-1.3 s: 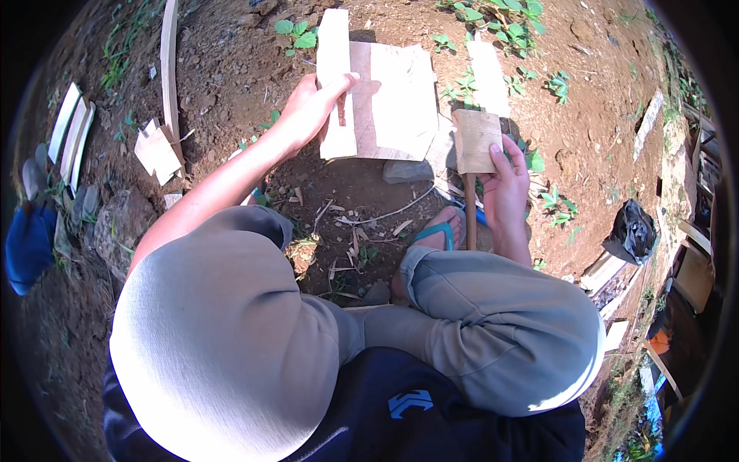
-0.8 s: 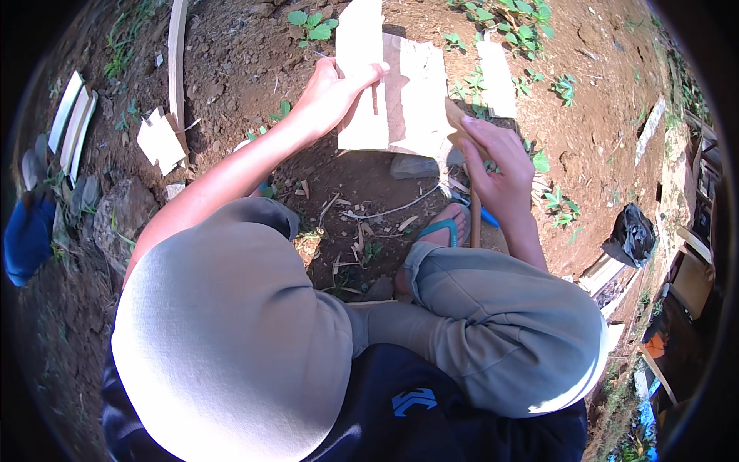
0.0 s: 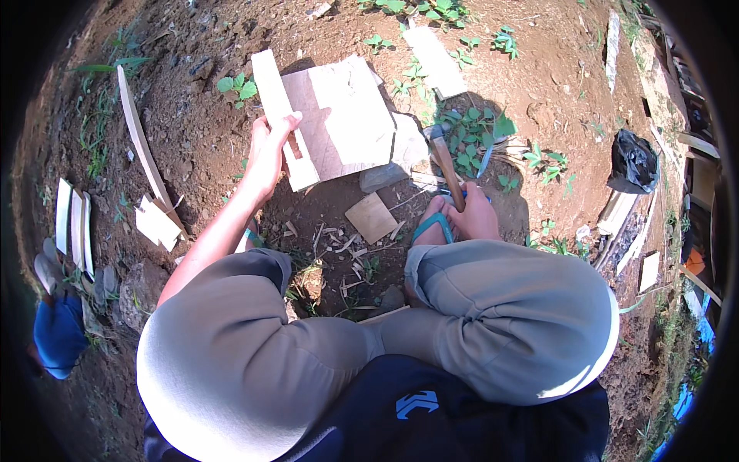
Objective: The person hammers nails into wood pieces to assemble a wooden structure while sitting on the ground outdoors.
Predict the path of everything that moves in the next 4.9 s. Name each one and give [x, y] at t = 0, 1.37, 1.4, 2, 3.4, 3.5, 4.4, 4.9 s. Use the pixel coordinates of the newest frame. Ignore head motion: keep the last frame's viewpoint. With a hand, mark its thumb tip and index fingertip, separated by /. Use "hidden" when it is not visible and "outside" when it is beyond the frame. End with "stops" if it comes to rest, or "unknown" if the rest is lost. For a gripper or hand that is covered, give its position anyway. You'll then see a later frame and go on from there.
wooden board assembly with slotted side piece: [326, 118] [321, 107] [321, 107] [321, 101] [374, 103] [382, 102] [376, 101] [370, 94]
claw hammer with wooden handle: [447, 167] [419, 128] [416, 128] [410, 141] [437, 158] [436, 158] [420, 168] [426, 163]
left hand: [296, 114]/[278, 117] [310, 121]/[294, 126] [311, 120]/[294, 125] [325, 112]/[306, 115] [399, 104]/[361, 45] [412, 96]/[378, 45] [408, 95]/[380, 54] [402, 86]/[372, 52]
right hand: [453, 207]/[465, 192] [450, 170]/[443, 128] [449, 169]/[442, 128] [450, 176]/[441, 140] [448, 197]/[447, 170] [444, 196]/[442, 171] [436, 199]/[436, 177] [435, 201]/[435, 178]

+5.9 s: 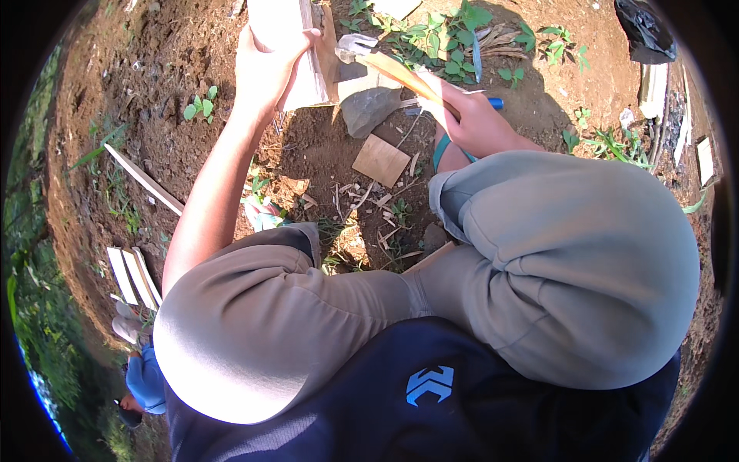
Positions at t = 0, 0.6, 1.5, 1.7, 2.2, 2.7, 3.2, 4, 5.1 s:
wooden board assembly with slotted side piece: [300, 52] [303, 62] [283, 61] [260, 56] [287, 68] [266, 56] [280, 51] [318, 68] [299, 125]
claw hammer with wooden handle: [396, 72] [383, 69] [380, 68] [432, 21] [445, 46] [435, 47] [438, 46] [394, 61] [417, 65]
left hand: [320, 34]/[280, 19] [313, 33]/[274, 9] [270, 43]/[251, 39] [202, 50]/[221, 47] [221, 68]/[238, 58] [224, 70]/[224, 54] [292, 83]/[233, 52] [292, 105]/[287, 80] [286, 95]/[273, 71]
right hand: [430, 110]/[422, 85] [431, 103]/[416, 75] [416, 96]/[405, 67] [446, 54]/[445, 29] [457, 71]/[446, 57] [449, 87]/[442, 65] [450, 84]/[444, 63] [415, 97]/[411, 77] [434, 100]/[424, 79]

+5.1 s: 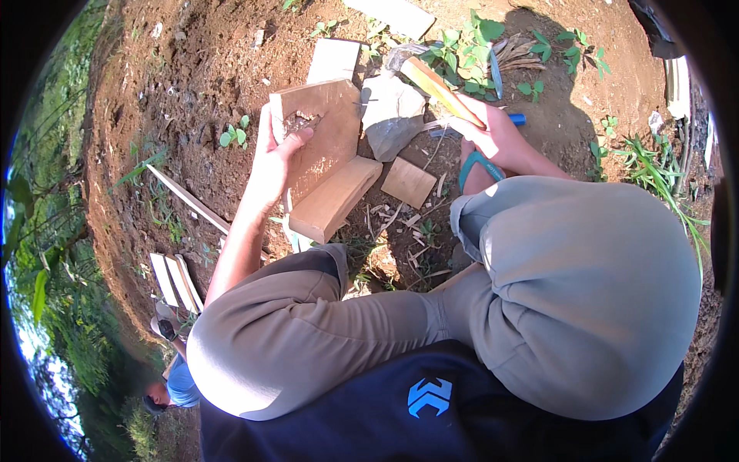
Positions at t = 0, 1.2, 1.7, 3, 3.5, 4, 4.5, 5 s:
wooden board assembly with slotted side piece: [323, 156] [347, 174] [345, 180] [329, 189] [317, 192] [222, 194] [187, 194] [218, 153]
claw hammer with wooden handle: [434, 88] [420, 96] [420, 96] [425, 78] [443, 78] [435, 94] hidden hidden
left hand: [308, 129]/[295, 105] [340, 153]/[336, 127] [333, 172]/[329, 138] [313, 189]/[307, 158] [291, 191]/[287, 150] [205, 211]/[185, 186] [168, 203]/[152, 191] [191, 200]/[175, 185]
right hand: [453, 123]/[443, 101] [457, 126]/[441, 104] [452, 132]/[441, 113] [450, 115]/[440, 93] [480, 114]/[466, 80] [458, 112]/[435, 81] outside [226, 110]/[237, 93]

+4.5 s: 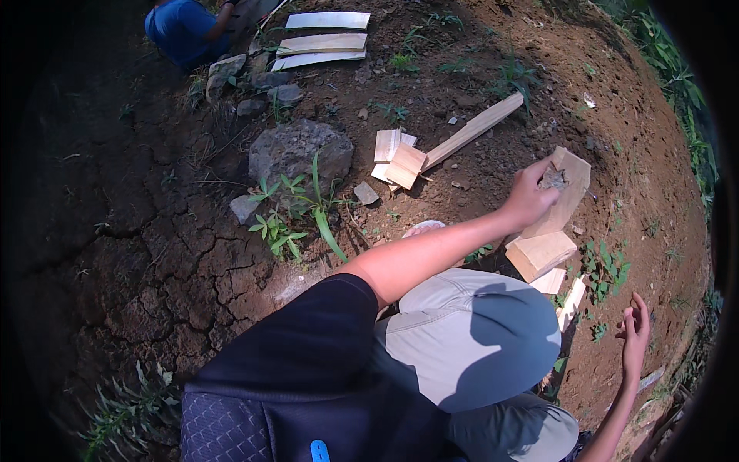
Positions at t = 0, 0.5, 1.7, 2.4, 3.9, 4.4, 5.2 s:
wooden board assembly with slotted side piece: [552, 214] [543, 211] [538, 262] [537, 263] [537, 263] [539, 265] [542, 277]
small square wood block: [405, 165] [405, 165] [365, 164] [377, 164] stops
left hand: [552, 191]/[558, 166] [526, 184]/[533, 162] [346, 165]/[358, 166] [386, 183]/[387, 183] [414, 228]/[414, 227] [415, 154]/[393, 138] [403, 136]/[399, 116]
right hand: [623, 311]/[631, 292] [572, 243]/[568, 235] [548, 288]/[545, 284] [547, 288]/[547, 285] [544, 289]/[541, 282] [544, 293]/[542, 289] [570, 289]/[581, 281]

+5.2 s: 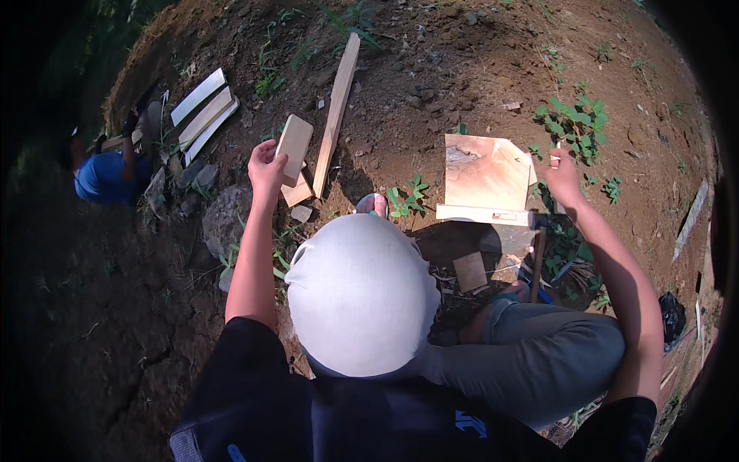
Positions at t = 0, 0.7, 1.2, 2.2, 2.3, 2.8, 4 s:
short rectangular wood plank: [293, 148] [559, 127] [590, 203] [511, 185] [500, 197] [496, 205] [500, 194]
left hand: [283, 154]/[273, 140] [569, 120]/[589, 95] [607, 188]/[621, 171] [459, 160]/[469, 164] [461, 172]/[469, 177] [468, 214]/[477, 197] [469, 190]/[468, 185]
right hand: [542, 170]/[551, 154] [564, 147]/[571, 98] [612, 227]/[616, 208] [531, 198]/[528, 178] [519, 210]/[512, 195] [515, 220]/[513, 210] [529, 197]/[528, 188]

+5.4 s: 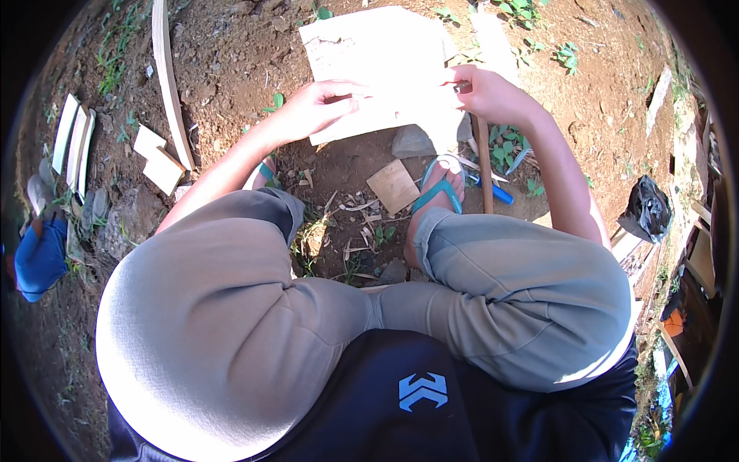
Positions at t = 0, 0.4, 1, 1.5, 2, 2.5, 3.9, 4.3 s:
wooden board assembly with slotted side piece: [375, 72] [375, 72] [375, 72] [375, 72] [375, 72] [375, 72] [465, 78] [442, 91]
short rectangular wood plank: [400, 95] [399, 94] [396, 100] [394, 100] [395, 23] [373, 21] outside outside
left hand: [359, 106]/[369, 90] [362, 115]/[370, 93] [345, 102]/[361, 96] [353, 95]/[366, 93] [354, 32]/[357, 20] [358, 30]/[361, 15] [246, 2]/outside outside
right hand: [454, 97]/[441, 87] [458, 92]/[448, 82] [443, 99]/[443, 86] [443, 108]/[440, 87] [452, 24]/[447, 12] [428, 14]/[420, 6] [503, 63]/[490, 45] [484, 67]/[471, 50]

